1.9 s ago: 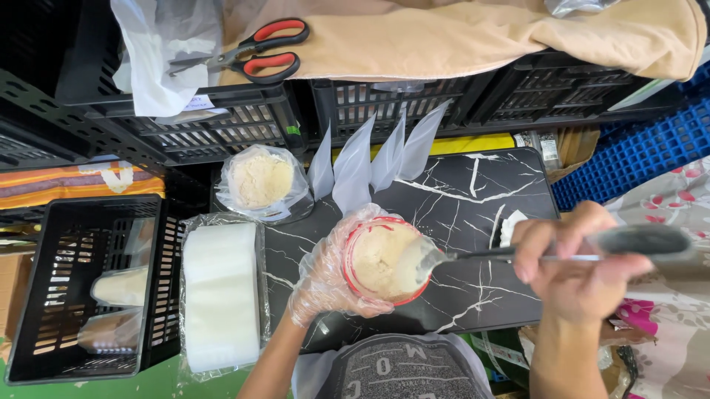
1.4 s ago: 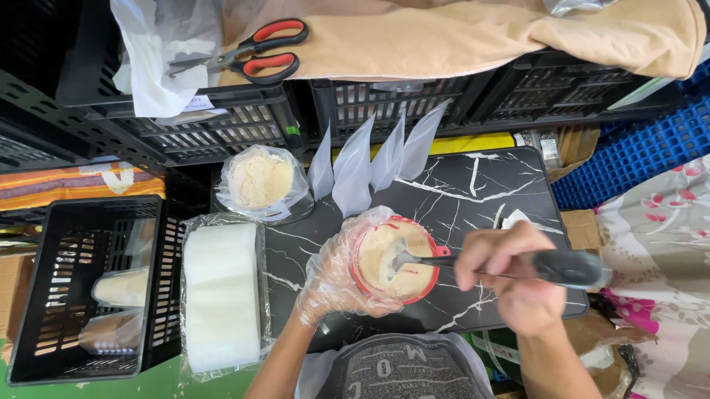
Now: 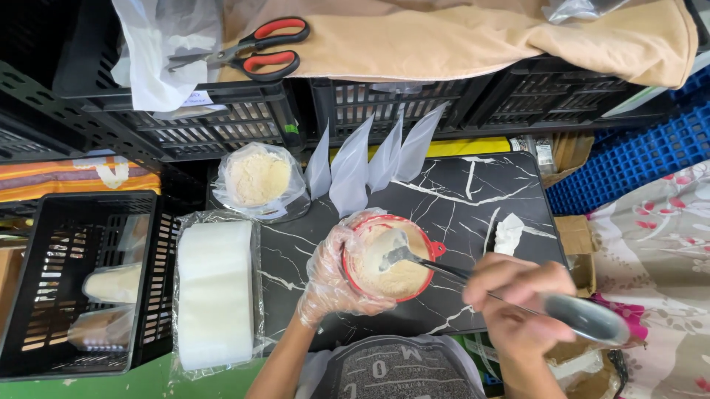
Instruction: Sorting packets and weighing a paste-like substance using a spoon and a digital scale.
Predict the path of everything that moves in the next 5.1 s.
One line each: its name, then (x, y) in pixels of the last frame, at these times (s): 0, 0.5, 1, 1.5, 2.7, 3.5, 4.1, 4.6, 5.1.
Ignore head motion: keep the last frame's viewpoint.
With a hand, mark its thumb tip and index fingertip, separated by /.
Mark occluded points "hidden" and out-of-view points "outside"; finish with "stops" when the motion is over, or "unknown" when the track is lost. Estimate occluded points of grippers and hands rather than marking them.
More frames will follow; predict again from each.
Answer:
long metal spoon: (488, 284) (482, 283) (475, 291) (476, 289) (492, 307) (485, 296) (474, 290) (469, 289) (477, 298)
right hand: (512, 315)/(495, 301) (551, 324)/(503, 291) (555, 343)/(505, 300) (547, 334)/(498, 297) (549, 354)/(514, 320) (543, 336)/(508, 303) (542, 347)/(503, 302) (540, 341)/(523, 306) (555, 346)/(533, 316)

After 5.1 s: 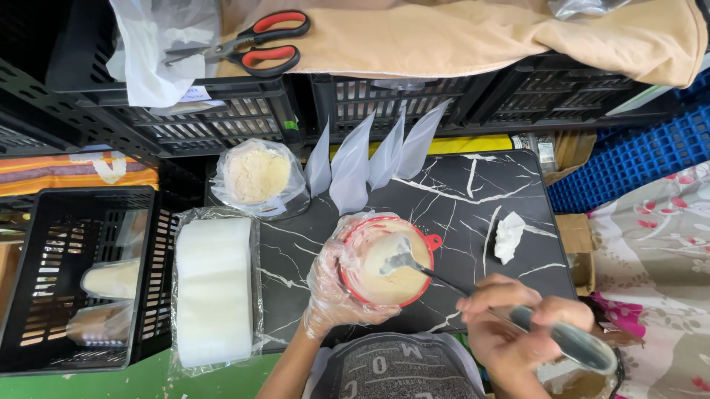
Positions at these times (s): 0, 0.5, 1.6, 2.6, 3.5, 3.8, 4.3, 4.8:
long metal spoon: (479, 300) (479, 302) (469, 288) (468, 258) (478, 254) (473, 258) stops
left hand: (400, 311)/(358, 250) (398, 308)/(354, 252) (393, 304)/(351, 256) (383, 302)/(349, 253) (398, 304)/(373, 225) (398, 307)/(371, 226) (392, 306)/(366, 229) (391, 306)/(361, 227)
right hand: (559, 350)/(536, 319) (553, 358)/(533, 322) (531, 312)/(530, 306) (513, 256)/(532, 255) (526, 247)/(543, 247) (522, 252)/(535, 254) stops

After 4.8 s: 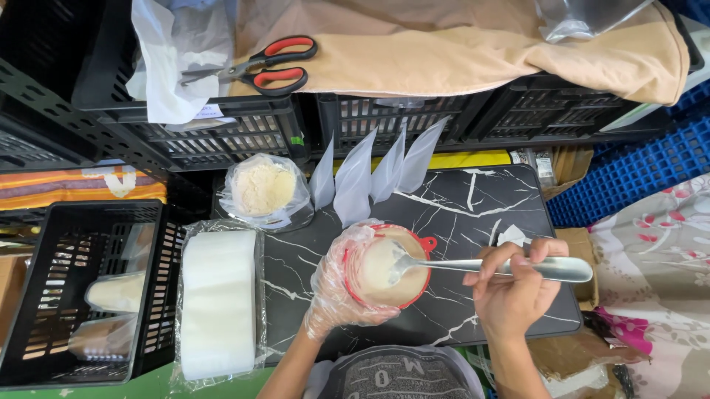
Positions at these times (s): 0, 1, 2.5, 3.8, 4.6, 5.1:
long metal spoon: (473, 265) (486, 276) (482, 267) (478, 264) stops

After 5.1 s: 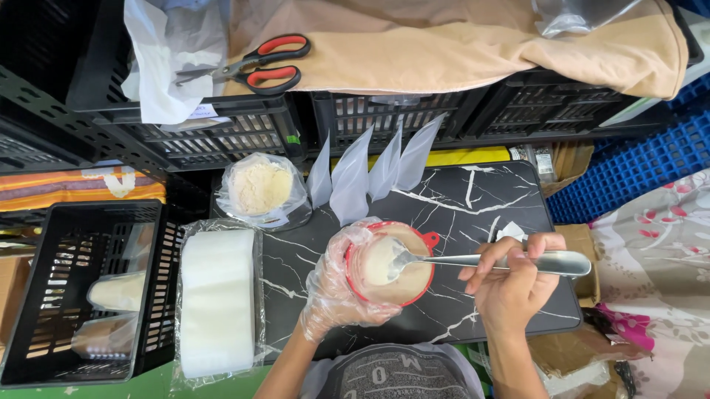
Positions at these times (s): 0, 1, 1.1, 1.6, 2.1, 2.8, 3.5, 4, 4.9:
long metal spoon: (473, 260) (512, 253) (514, 253) (513, 252) (516, 248) (265, 209) (268, 191) (275, 200) (270, 211)
left hand: (400, 309)/(367, 232) (339, 300)/(329, 223) (315, 297)/(319, 226) (306, 271)/(310, 238) (311, 289)/(310, 249) (201, 231)/(204, 217) (209, 170)/(230, 158) (220, 181)/(236, 168) (213, 180)/(235, 168)
right hand: (515, 257)/(531, 253) (611, 259)/(583, 256) (613, 257)/(590, 255) (595, 255)/(583, 250) (606, 256)/(588, 250) (289, 219)/(282, 217) (286, 189)/(279, 191) (292, 207)/(300, 206) (295, 219)/(299, 221)

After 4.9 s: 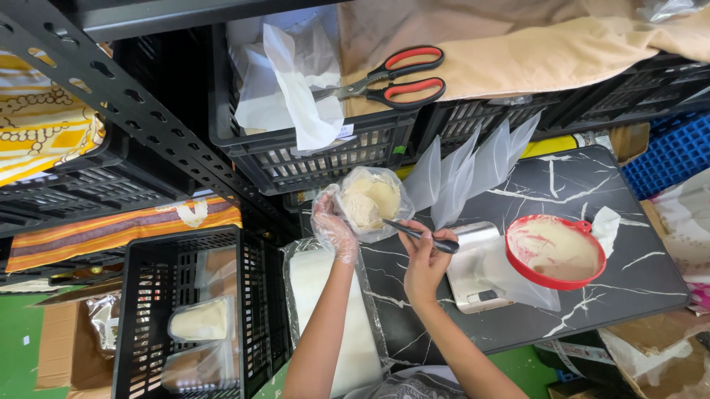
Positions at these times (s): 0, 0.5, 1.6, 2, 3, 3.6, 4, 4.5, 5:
long metal spoon: (402, 227) (410, 224) (522, 232) (651, 276) (688, 270) (692, 258) (668, 236) (661, 230) (665, 221)
red plastic funnel: (555, 252) (555, 252) (555, 252) (555, 252) (547, 263) (559, 262) (563, 265) (553, 264) (551, 262)
left hand: (317, 202)/(334, 188) (310, 206)/(327, 190) (371, 181)/(398, 166) (460, 225)/(459, 198) (558, 294)/(546, 279) (583, 297)/(570, 286) (587, 302)/(573, 287) (570, 303)/(555, 290) (567, 301)/(556, 287)
right hand: (430, 232)/(436, 234) (443, 234)/(447, 237) (584, 254)/(604, 265) outside outside outside (706, 224)/outside (688, 213)/outside (703, 201)/outside

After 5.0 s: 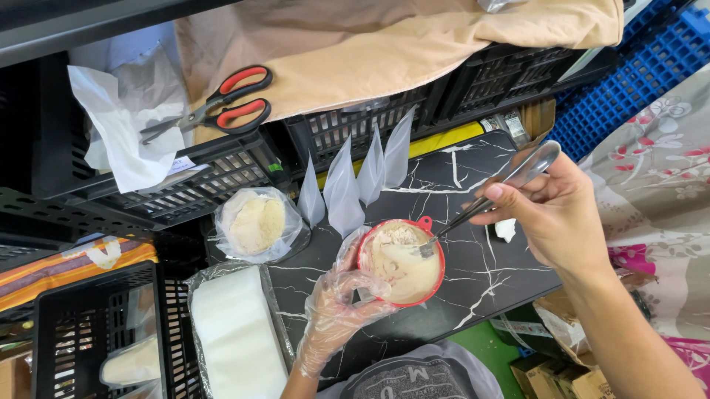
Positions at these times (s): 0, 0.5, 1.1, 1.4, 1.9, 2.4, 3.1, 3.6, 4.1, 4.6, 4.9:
long metal spoon: (466, 215) (461, 226) (468, 218) (464, 217) (468, 235) (470, 213) (472, 207) (467, 211) (470, 216) stops
right hand: (492, 192)/(507, 172) (489, 199)/(502, 182) (493, 195)/(508, 169) (485, 196)/(500, 176) (492, 207)/(505, 189) (501, 183)/(519, 167) (506, 174)/(519, 155) (486, 185)/(507, 170) (493, 187)/(512, 172) (482, 198)/(496, 179) (485, 189)/(499, 171)

